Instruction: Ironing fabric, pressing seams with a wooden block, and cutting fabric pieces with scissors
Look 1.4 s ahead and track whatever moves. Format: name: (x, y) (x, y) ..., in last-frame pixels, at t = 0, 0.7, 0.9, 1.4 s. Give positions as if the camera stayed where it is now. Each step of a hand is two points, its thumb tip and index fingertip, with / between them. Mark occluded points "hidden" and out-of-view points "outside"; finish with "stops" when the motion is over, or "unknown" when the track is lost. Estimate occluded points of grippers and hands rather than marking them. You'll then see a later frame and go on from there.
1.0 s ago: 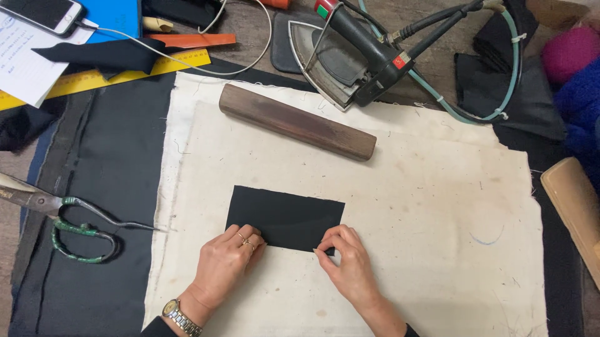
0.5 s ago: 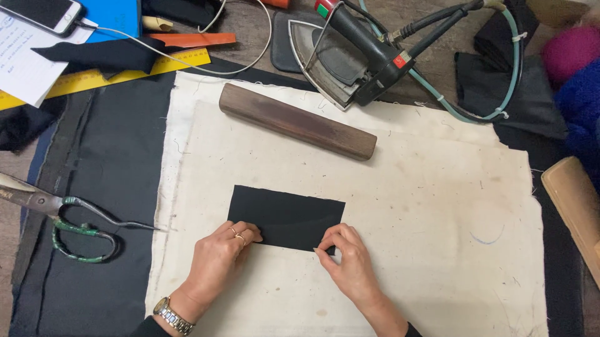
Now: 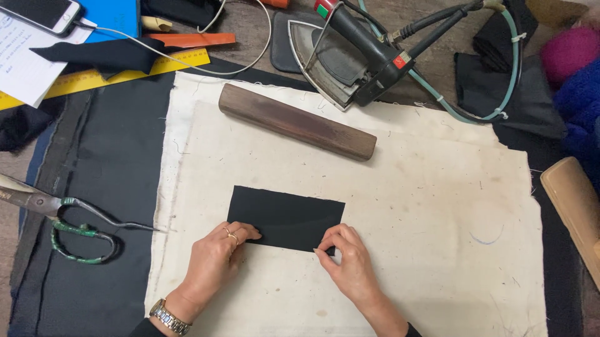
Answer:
left hand: (229, 251)/(258, 237) (236, 245)/(258, 238) (246, 245)/(258, 237) (248, 272)/(257, 240)

